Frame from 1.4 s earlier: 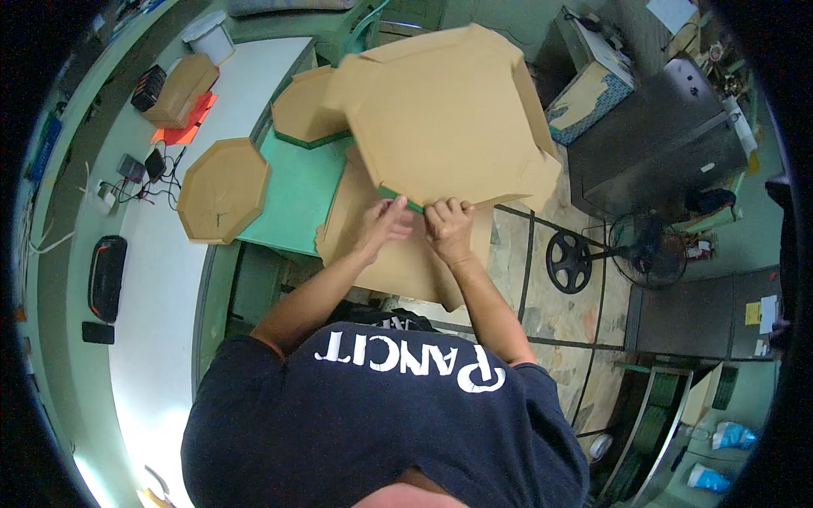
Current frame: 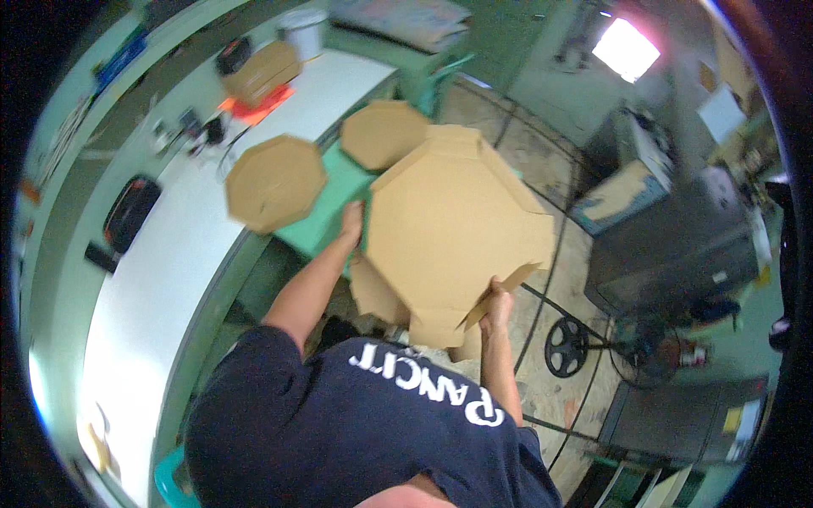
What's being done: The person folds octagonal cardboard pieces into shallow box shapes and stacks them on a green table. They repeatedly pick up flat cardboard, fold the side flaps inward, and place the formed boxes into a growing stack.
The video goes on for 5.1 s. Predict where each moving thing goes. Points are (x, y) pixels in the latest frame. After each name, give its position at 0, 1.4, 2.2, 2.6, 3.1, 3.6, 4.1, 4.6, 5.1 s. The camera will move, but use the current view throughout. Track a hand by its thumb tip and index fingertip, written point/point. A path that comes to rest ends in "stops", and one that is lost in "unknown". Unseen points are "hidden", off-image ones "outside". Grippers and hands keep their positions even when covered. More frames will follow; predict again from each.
octagonal cardboard box with green rim: (457, 231) (439, 243) (440, 240) (478, 199) (487, 213) (490, 240) (446, 244) (445, 254) (446, 245)
left hand: (360, 194)/(370, 205) (398, 292)/(398, 284) (398, 295)/(402, 283) (417, 268)/(414, 253) (400, 222)/(399, 221) (415, 222)/(415, 218) (344, 186)/(338, 200) (394, 282)/(404, 270) (408, 286)/(405, 282)
right hand: (492, 278)/(487, 276) (430, 335)/(449, 287) (431, 303)/(437, 293) (450, 280)/(454, 276) (551, 264)/(583, 255) (538, 288)/(535, 286) (490, 281)/(490, 274) (474, 315)/(470, 301) (447, 303)/(452, 287)

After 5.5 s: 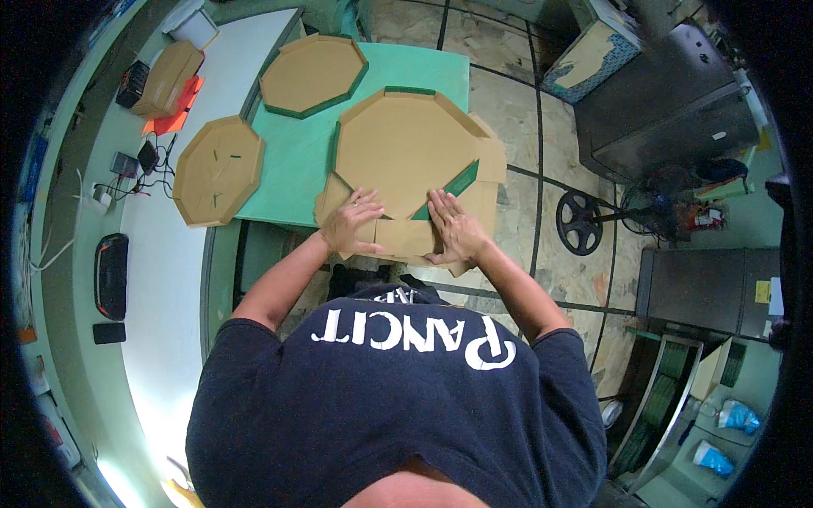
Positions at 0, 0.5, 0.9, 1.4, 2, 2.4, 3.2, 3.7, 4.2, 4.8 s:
octagonal cardboard box with green rim: (405, 156) (408, 151) (408, 153) (442, 97) (451, 104) (450, 116) (426, 155) (409, 159) (408, 157) (405, 151)
left hand: (380, 236)/(380, 215) (384, 205)/(383, 200) (385, 222)/(387, 207) (395, 175)/(386, 160) (364, 140)/(357, 143) (365, 148)/(359, 139) (249, 150)/(238, 153) (381, 221)/(382, 214) (381, 217)/(380, 212) (376, 214)/(377, 201)
right hand: (430, 251)/(433, 201) (426, 200)/(427, 193) (428, 217)/(425, 211) (438, 184)/(440, 174) (546, 146)/(581, 122) (524, 165)/(522, 151) (466, 191)/(468, 187) (447, 212)/(448, 208) (433, 227)/(436, 207) (431, 208)/(439, 205)

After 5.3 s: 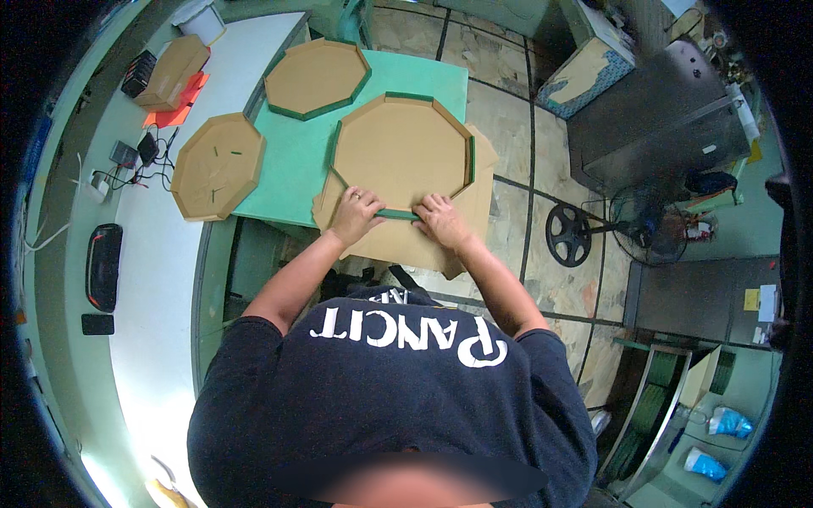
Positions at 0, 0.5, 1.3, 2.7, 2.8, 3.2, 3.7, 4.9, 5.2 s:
octagonal cardboard box with green rim: (403, 154) (432, 92) (425, 131) (298, 65) stops
octagonal cardboard box with green rim: (400, 236) (400, 236) (400, 236) (383, 166) (395, 174) (409, 178) (410, 179) (494, 75) (456, 63)
left hand: (382, 219)/(383, 208) (389, 163)/(391, 172) (355, 161)/(346, 161) (339, 167)/(332, 157) (345, 172)/(333, 165) (343, 163)/(340, 162) (339, 160)/(337, 160) (392, 101)/(364, 57) (320, 92)/(331, 83)
right hand: (414, 222)/(417, 210) (414, 190)/(412, 178) (506, 173)/(510, 158) (483, 177)/(491, 174) (484, 204)/(494, 201) (463, 207)/(480, 199) (472, 201)/(484, 193) (490, 151)/(496, 134) (557, 140)/(554, 129)

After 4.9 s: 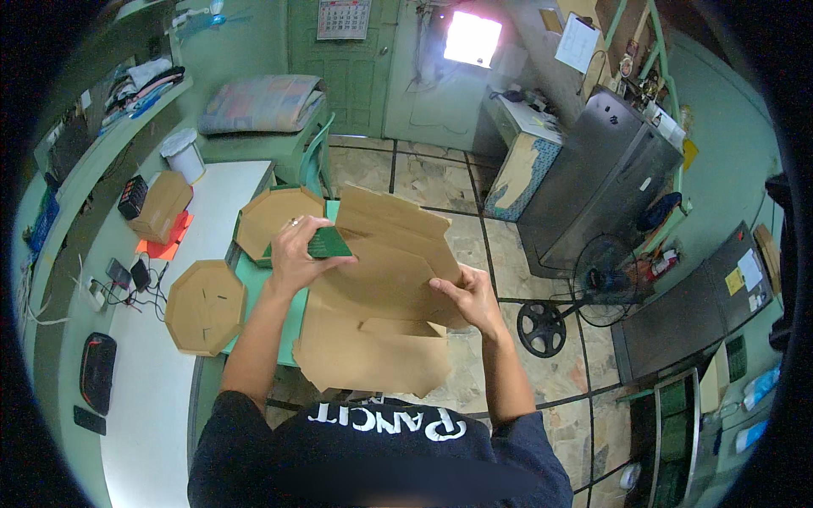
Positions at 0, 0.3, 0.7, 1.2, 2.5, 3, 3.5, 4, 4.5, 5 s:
octagonal cardboard box with green rim: (384, 267) (381, 249) (393, 258) (368, 308) (367, 293) (370, 294) (372, 238) (397, 260) (392, 283) (385, 300)
left hand: (349, 259)/(324, 225) (294, 253)/(301, 242) (337, 280)/(322, 261) (333, 352)/(333, 326) (355, 342)/(350, 340) (361, 355)/(360, 347) (337, 301)/(340, 305) (337, 312)/(336, 306) (312, 303)/(318, 297) (240, 289)/(227, 277)
right hand: (431, 286)/(435, 269) (487, 259)/(483, 250) (452, 253)/(484, 227) (424, 349)/(411, 335) (389, 330)/(394, 327) (390, 352)/(391, 346) (376, 334)/(378, 310) (461, 297)/(459, 293) (444, 315)/(446, 309) (418, 333)/(413, 338)

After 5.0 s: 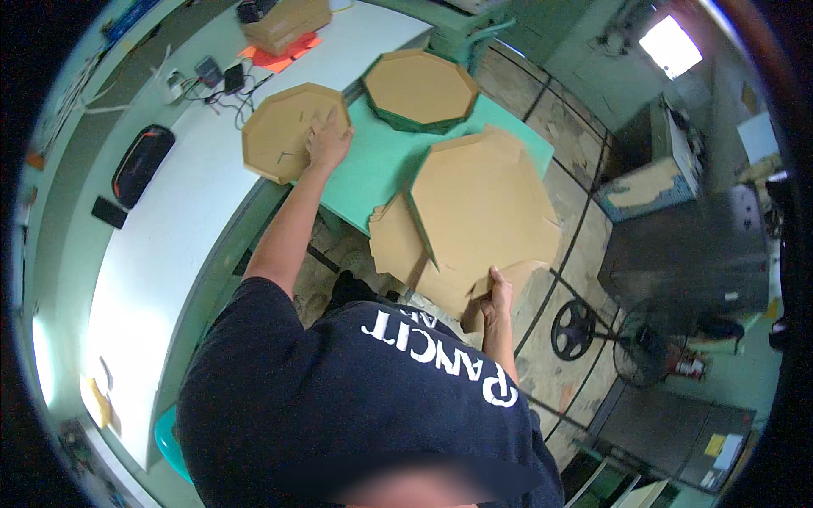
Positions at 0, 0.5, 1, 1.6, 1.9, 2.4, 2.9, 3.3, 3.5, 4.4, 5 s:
octagonal cardboard box with green rim: (481, 216) (473, 218) (469, 213) (473, 206) (472, 209) (554, 166) (547, 182) (542, 213) (529, 216) (465, 220) (468, 205)
left hand: (345, 127)/(336, 110) (421, 258)/(423, 252) (423, 258)/(426, 254) (431, 252)/(434, 239) (427, 263)/(433, 250) (471, 222)/(467, 209) (449, 175)/(449, 173) (452, 173)/(455, 169) (439, 165)/(451, 167) (424, 249)/(427, 239) (425, 243)/(425, 238)
right hand: (495, 266)/(487, 268) (483, 277)/(482, 269) (458, 292)/(474, 265) (473, 260)/(476, 256) (458, 277)/(463, 262) (497, 236)/(499, 231) (604, 269)/(625, 259) (590, 278)/(584, 275) (575, 276)/(572, 276) (489, 283)/(489, 269) (467, 269)/(472, 249)

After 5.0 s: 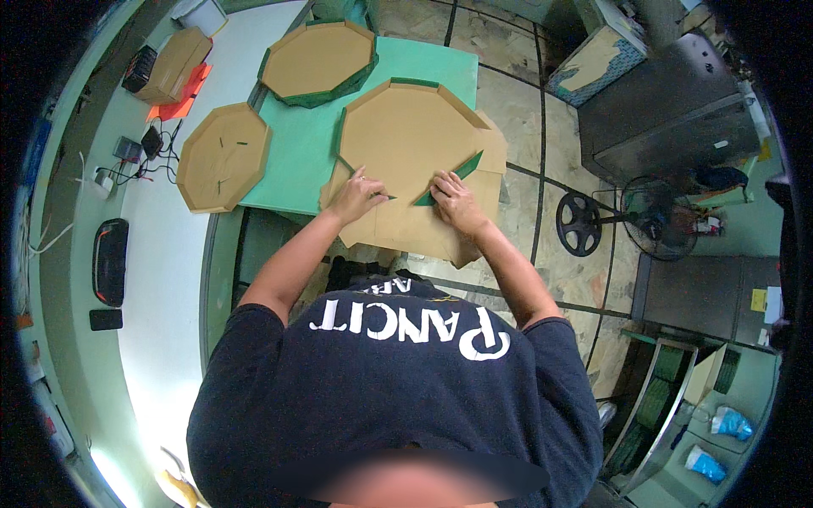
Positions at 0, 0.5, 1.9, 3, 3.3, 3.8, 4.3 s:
octagonal cardboard box with green rim: (409, 145) (409, 141) (466, 126) (452, 149) (420, 154) (417, 150) (416, 149)
left hand: (384, 199)/(383, 195) (381, 201)/(379, 189) (381, 157)/(378, 151) (285, 136)/(287, 136) (338, 156)/(335, 146) (384, 207)/(381, 203) (388, 209)/(388, 203)
right hand: (436, 207)/(433, 185) (431, 190)/(438, 184) (536, 162)/(539, 155) (511, 172)/(503, 169) (484, 189)/(500, 167) (448, 205)/(447, 196) (434, 250)/(448, 199)

